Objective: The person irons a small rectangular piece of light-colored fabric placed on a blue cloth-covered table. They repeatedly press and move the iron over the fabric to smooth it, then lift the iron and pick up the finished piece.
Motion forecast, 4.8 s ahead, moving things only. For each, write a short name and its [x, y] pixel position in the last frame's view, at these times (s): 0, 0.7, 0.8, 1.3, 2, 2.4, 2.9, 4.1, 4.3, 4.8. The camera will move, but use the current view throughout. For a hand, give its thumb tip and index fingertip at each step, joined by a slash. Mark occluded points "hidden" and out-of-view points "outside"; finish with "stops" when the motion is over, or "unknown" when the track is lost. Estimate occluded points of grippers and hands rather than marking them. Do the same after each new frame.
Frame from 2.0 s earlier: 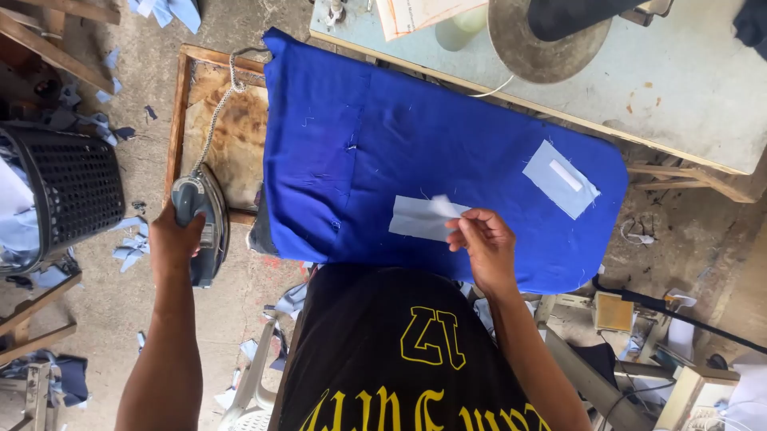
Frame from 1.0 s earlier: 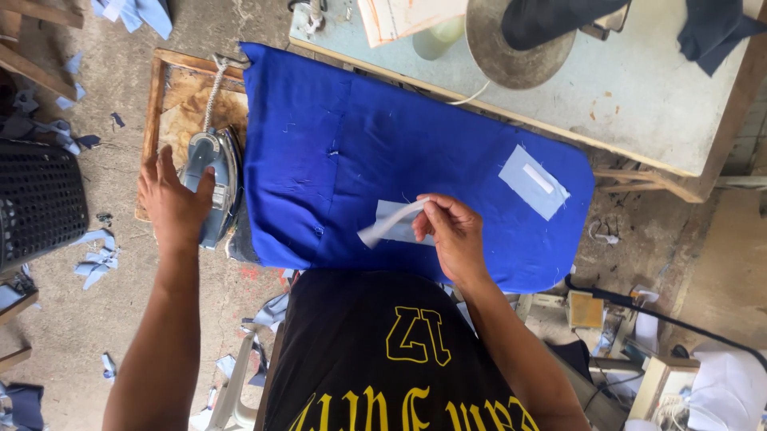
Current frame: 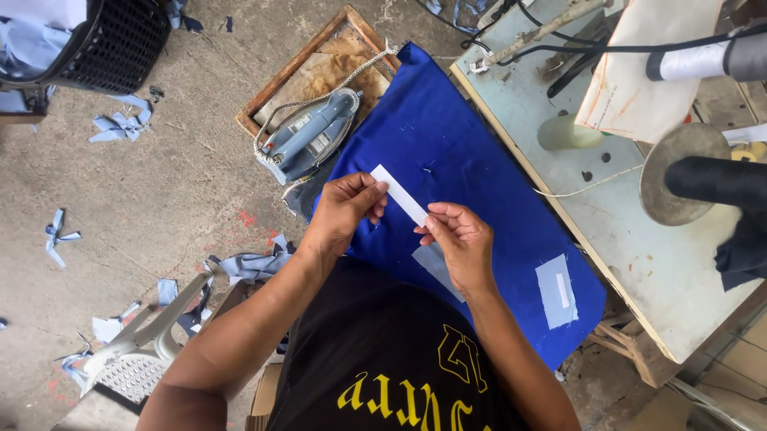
narrow white strip: [400, 196] [409, 199] [415, 203] [426, 213] [419, 210] [421, 207] [428, 203] [429, 212] [423, 212] [452, 244]
left hand: [384, 184]/[385, 192] [388, 194]/[404, 189] [380, 185]/[409, 193] [396, 204]/[413, 208] [394, 206]/[406, 204] [397, 206]/[405, 204] [391, 202]/[398, 201] [398, 201]/[399, 200] [391, 199]/[392, 200] [345, 139]/[341, 109]
right hand: [428, 220]/[432, 206] [439, 215]/[436, 212] [446, 215]/[442, 213] [459, 220]/[454, 220] [448, 222]/[452, 205] [453, 217]/[455, 209] [459, 216]/[462, 201] [454, 233]/[462, 221] [448, 234]/[456, 221] [465, 263]/[469, 259]

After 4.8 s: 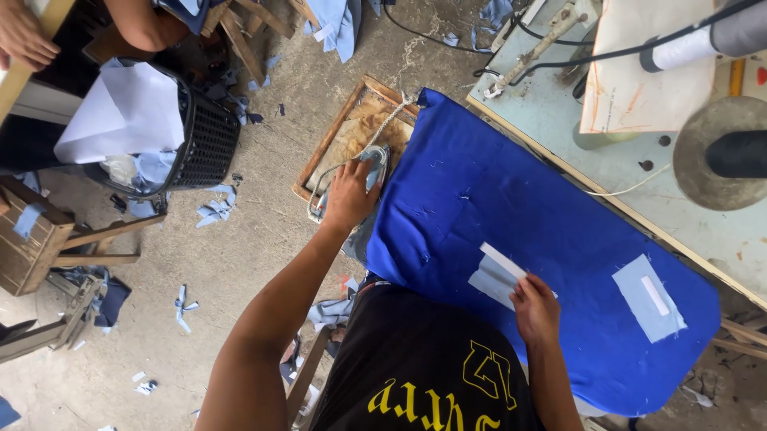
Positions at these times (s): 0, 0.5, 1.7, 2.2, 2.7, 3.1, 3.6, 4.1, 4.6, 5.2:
blue and chrome clothes iron: [352, 186] [355, 190] [458, 241] [431, 238] [439, 244] [442, 249] [454, 255] [456, 253] [480, 265] [461, 265]
narrow white strip: [505, 262] [514, 290] [476, 290] [470, 275] [493, 274] [502, 277] [490, 278] [493, 277] [502, 283] [497, 290]
left hand: [379, 186]/[371, 162] [373, 175]/[363, 166] [480, 258]/[470, 228] [455, 245]/[446, 222] [461, 251]/[454, 231] [463, 257]/[456, 236] [473, 268]/[464, 237] [475, 272]/[469, 243] [499, 293]/[495, 265] [479, 290]/[474, 261]
right hand: [523, 279]/[527, 275] [526, 309]/[534, 310] [493, 292]/[485, 287] [488, 282]/[484, 286] [509, 288]/[504, 285] [520, 289]/[511, 291] [510, 286]/[507, 281] [512, 285]/[513, 280] [514, 291]/[513, 286] [521, 298]/[518, 294]

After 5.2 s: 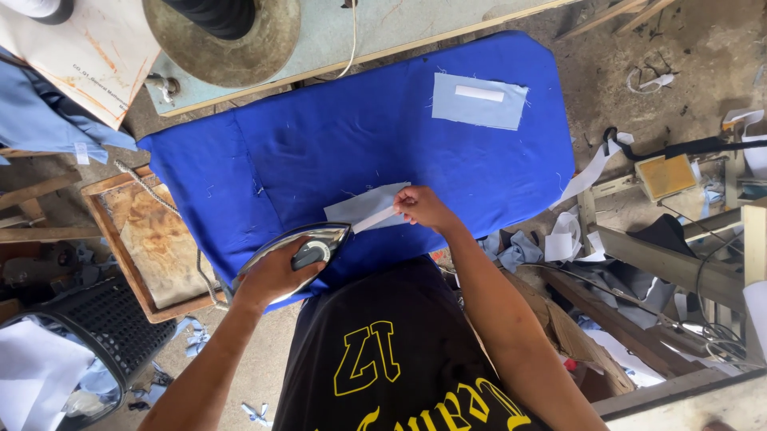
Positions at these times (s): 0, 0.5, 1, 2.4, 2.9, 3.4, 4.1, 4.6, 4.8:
blue and chrome clothes iron: [294, 257] [278, 268] [270, 282] [282, 276] [300, 267] [313, 257] [317, 252] [302, 263] [283, 278]
narrow white strip: [375, 219] [365, 216] [342, 263] [360, 231] [366, 226] [373, 220] [369, 223] stops
light blue rectangular fabric piece: [368, 208] [368, 208] [373, 214] [372, 227] stops
left hand: [322, 264]/[311, 236] [308, 271]/[299, 246] [296, 285]/[284, 256] [312, 282]/[300, 255] [332, 274]/[321, 247] [349, 262]/[333, 237] [353, 258]/[337, 232] [335, 273]/[319, 246] [318, 288]/[302, 263]
right hand: [396, 206]/[394, 203] [390, 204]/[385, 202] [358, 251]/[360, 251] [380, 216]/[377, 213] [381, 216]/[379, 215] [383, 213]/[382, 212] [379, 214]/[381, 214] stops

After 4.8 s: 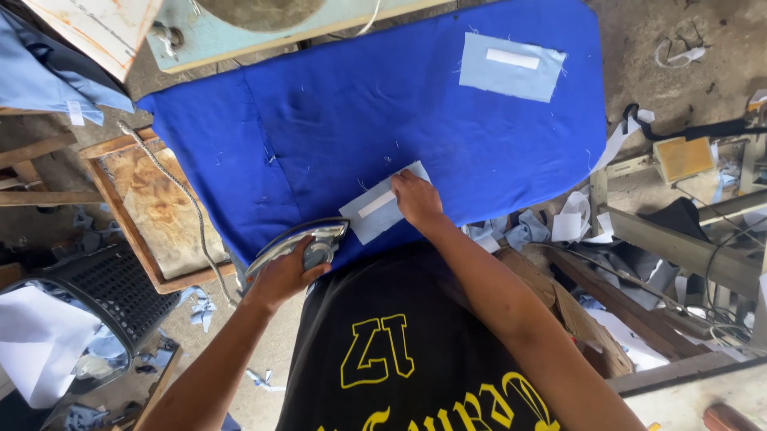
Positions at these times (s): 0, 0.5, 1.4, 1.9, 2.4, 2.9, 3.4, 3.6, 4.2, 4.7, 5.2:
blue and chrome clothes iron: [295, 253] [322, 233] [326, 232] [319, 239] [315, 244] [324, 240] [323, 239] [316, 248] [320, 241] [242, 287] [244, 285]
narrow white strip: [378, 204] [378, 204] [378, 204] [378, 204] [378, 204] [378, 204] [378, 204] [378, 204] [378, 204] [378, 204] [389, 190]
light blue rectangular fabric piece: [385, 204] [385, 204] [385, 204] [385, 204] [385, 204] [385, 204] [385, 204] [385, 204] [385, 204] [385, 204] [364, 207]
left hand: [332, 264]/[314, 238] [360, 244]/[343, 216] [367, 244]/[346, 207] [364, 248]/[343, 210] [357, 253]/[334, 216] [363, 245]/[341, 211] [363, 240]/[344, 209] [353, 247]/[334, 218] [361, 238]/[340, 209] [262, 277]/[239, 258] [250, 274]/[231, 262]
right hand: [397, 189]/[399, 194] [395, 188]/[399, 192] [398, 186]/[399, 189] [399, 186]/[402, 190] [400, 184]/[403, 188] [397, 184]/[402, 190] [396, 184]/[401, 186] [397, 183]/[402, 184] [398, 187]/[401, 185] [369, 201]/[358, 194] [361, 209]/[359, 200]

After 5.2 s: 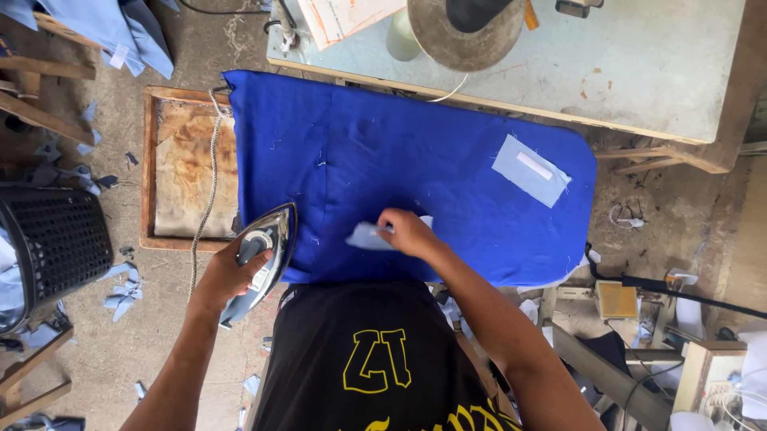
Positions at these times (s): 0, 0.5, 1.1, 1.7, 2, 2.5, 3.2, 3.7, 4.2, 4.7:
blue and chrome clothes iron: [258, 261] [279, 251] [372, 235] [396, 231] [389, 231] [379, 228] [346, 243] [404, 231] [405, 231] [346, 250]
narrow white strip: [408, 230] [419, 223] [449, 228] stops
light blue rectangular fabric piece: [387, 233] [413, 222] [427, 226] [438, 219] stops
left hand: [273, 251]/[250, 236] [300, 249]/[279, 225] [408, 252]/[393, 225] [432, 250]/[415, 224] [428, 248]/[410, 220] [417, 244]/[400, 221] [381, 260]/[364, 231] [441, 249]/[422, 221] [441, 244]/[420, 219] [379, 266]/[361, 238]
right hand: [380, 235]/[380, 227] [429, 216]/[439, 216] [455, 226]/[472, 214] [451, 220]/[465, 207] [450, 220]/[465, 205] [455, 212]/[467, 201] [456, 211]/[465, 196] [458, 214]/[465, 198] [452, 220]/[467, 199] [454, 220]/[471, 199]

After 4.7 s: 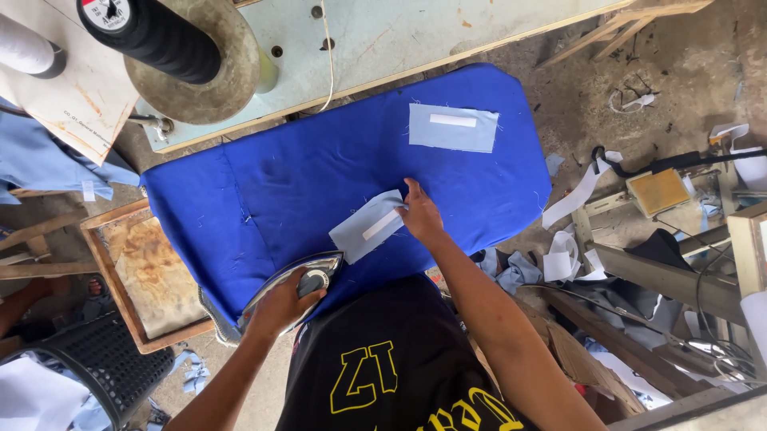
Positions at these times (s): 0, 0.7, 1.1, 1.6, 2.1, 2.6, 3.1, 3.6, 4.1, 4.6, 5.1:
blue and chrome clothes iron: [291, 289] [333, 255] [326, 261] [333, 252] [315, 270] [231, 316] [229, 328] [260, 289] [303, 257] [298, 256] [233, 298]
narrow white strip: [381, 225] [381, 225] [381, 225] [381, 225] [381, 225] [365, 237] [294, 253] stops
light blue rectangular fabric piece: [369, 226] [369, 226] [369, 226] [369, 226] [369, 226] [355, 238] [297, 254] stops
left hand: [325, 292]/[307, 269] [369, 255]/[353, 234] [365, 260]/[348, 239] [374, 250]/[351, 220] [354, 271]/[336, 237] [254, 299]/[232, 279] [242, 318]/[222, 297] [279, 285]/[260, 261] [337, 251]/[322, 230] [327, 241]/[310, 226] [235, 282]/[221, 273]
right hand: [400, 207]/[408, 179] [398, 208]/[407, 180] [400, 209]/[408, 180] [399, 206]/[408, 180] [400, 207]/[407, 188] [401, 206]/[404, 202] [386, 180]/[390, 168] [351, 268]/[344, 247] [363, 277]/[356, 256] [363, 268]/[356, 254] [365, 210]/[354, 202]

